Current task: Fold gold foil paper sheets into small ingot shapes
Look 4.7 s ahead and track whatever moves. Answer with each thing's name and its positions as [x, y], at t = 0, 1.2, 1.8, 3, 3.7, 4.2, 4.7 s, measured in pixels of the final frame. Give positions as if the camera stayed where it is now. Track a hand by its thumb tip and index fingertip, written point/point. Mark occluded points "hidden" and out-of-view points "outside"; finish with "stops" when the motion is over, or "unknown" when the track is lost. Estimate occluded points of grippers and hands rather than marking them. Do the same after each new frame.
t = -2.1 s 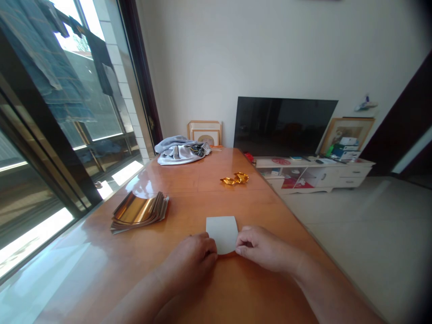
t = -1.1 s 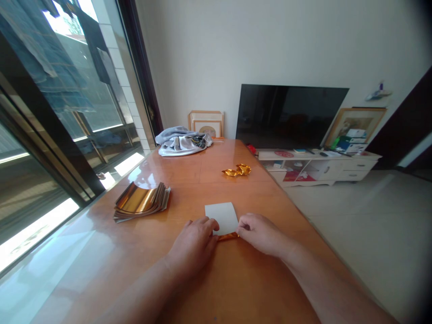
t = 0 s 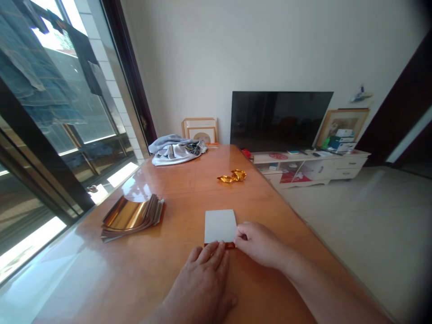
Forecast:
left hand: [237, 300]/[233, 258] [247, 313]/[238, 258] [240, 292]/[236, 252] [240, 292]/[236, 254] [237, 300]/[235, 256] [214, 305]/[221, 268] [212, 280]/[211, 273]
right hand: [239, 239]/[242, 247] [239, 242]/[243, 247] [241, 243]/[243, 246] [249, 273]/[239, 251] [249, 267]/[239, 252] [251, 268]/[239, 253] [244, 245]/[243, 252]

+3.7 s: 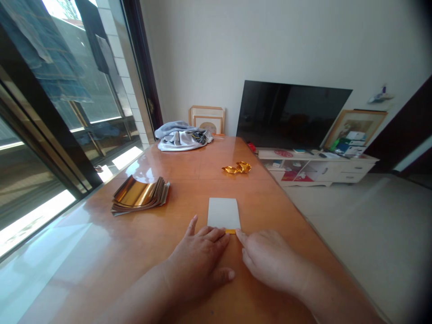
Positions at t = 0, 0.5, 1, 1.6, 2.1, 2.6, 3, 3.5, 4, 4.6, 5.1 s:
gold foil sheet with white back: [223, 215] [223, 216] [223, 216] [224, 215] [225, 212] [221, 203] [218, 208] [220, 215] stops
left hand: [236, 274]/[236, 239] [216, 276]/[222, 248] [214, 256]/[213, 251] [218, 237]/[223, 233] [218, 230]/[219, 234] [223, 221]/[218, 225] [214, 215]/[206, 206] [211, 231]/[213, 237] [210, 230]/[212, 233] [210, 229]/[211, 230] [203, 231]/[211, 230]
right hand: [248, 249]/[239, 237] [250, 250]/[239, 237] [245, 230]/[243, 236] [240, 230]/[243, 235] [238, 224]/[238, 223] [227, 228]/[227, 226] [239, 221]/[236, 224] [236, 231]/[236, 237] [237, 228]/[237, 235] [237, 227]/[239, 231] [236, 229]/[240, 231]

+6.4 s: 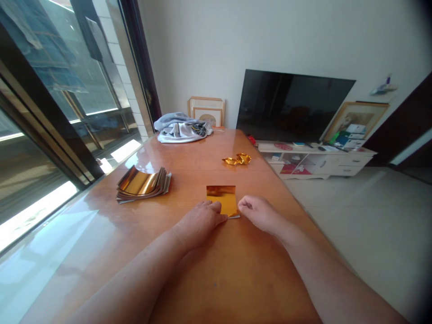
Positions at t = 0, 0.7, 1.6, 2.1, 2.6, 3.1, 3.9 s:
gold foil sheet with white back: [222, 201] [221, 201] [221, 202] [220, 203] [220, 203] [223, 197] [229, 213]
left hand: [227, 220]/[223, 226] [219, 224]/[221, 224] [216, 226]/[220, 226] [198, 219]/[199, 229] [202, 214]/[203, 222] [225, 205]/[222, 210] [221, 212]/[226, 211]
right hand: [242, 208]/[241, 212] [244, 229]/[234, 224] [245, 230]/[234, 225] [245, 229]/[233, 223] [237, 214]/[236, 219] [231, 211]/[229, 218] [234, 208]/[229, 195]

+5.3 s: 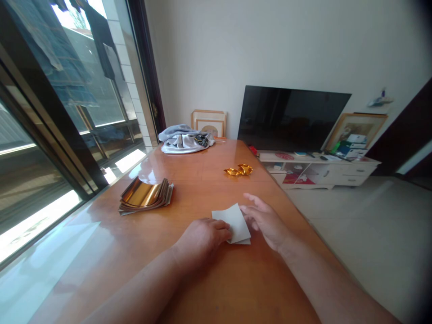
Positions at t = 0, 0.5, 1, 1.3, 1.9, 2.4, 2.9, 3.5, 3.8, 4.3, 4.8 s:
left hand: [227, 240]/[231, 244] [220, 240]/[223, 241] [219, 249]/[219, 245] [217, 241]/[218, 245] [216, 239]/[217, 244] [217, 240]/[218, 244] [217, 237]/[218, 243] [219, 232]/[215, 238] stops
right hand: [243, 207]/[243, 197] [235, 249]/[236, 238] [238, 245]/[238, 244] [238, 241]/[238, 242] [243, 242]/[242, 248] [245, 239]/[244, 244] [247, 240]/[247, 244] [247, 236]/[249, 240] [246, 236]/[249, 239] [245, 236]/[246, 238] [244, 236]/[245, 238]

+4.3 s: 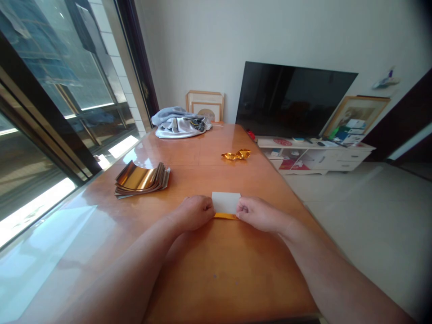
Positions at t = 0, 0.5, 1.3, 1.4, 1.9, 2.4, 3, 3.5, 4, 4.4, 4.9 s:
left hand: [212, 212]/[208, 217] [214, 214]/[209, 216] [221, 218]/[226, 219] [223, 220]/[226, 223] [223, 224]/[224, 227] [224, 226]/[226, 225] [224, 226]/[227, 223] [229, 231]/[227, 225] [212, 222]/[207, 225] [205, 221]/[201, 224] [216, 221]/[222, 221]
right hand: [240, 216]/[242, 217] [239, 215]/[240, 217] [239, 215]/[241, 217] [239, 216]/[241, 216] [239, 216]/[242, 214] [248, 210]/[249, 212] [235, 233]/[236, 215] [231, 237]/[237, 215] stops

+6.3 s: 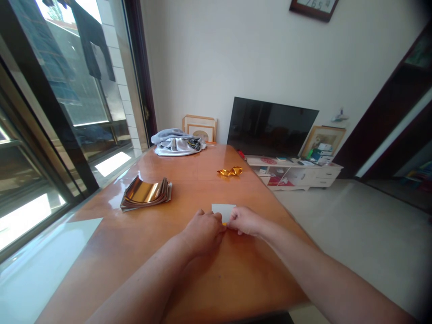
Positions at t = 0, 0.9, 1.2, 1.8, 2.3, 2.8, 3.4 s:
left hand: [223, 232]/[221, 238] [221, 234]/[220, 239] [222, 234]/[223, 239] [212, 224]/[215, 222] [209, 225]/[212, 222] [211, 220]/[216, 219] [213, 225]/[218, 231]
right hand: [228, 226]/[232, 229] [244, 224]/[246, 224] [232, 229]/[233, 228] [221, 230]/[223, 225] [216, 231]/[218, 225] unknown

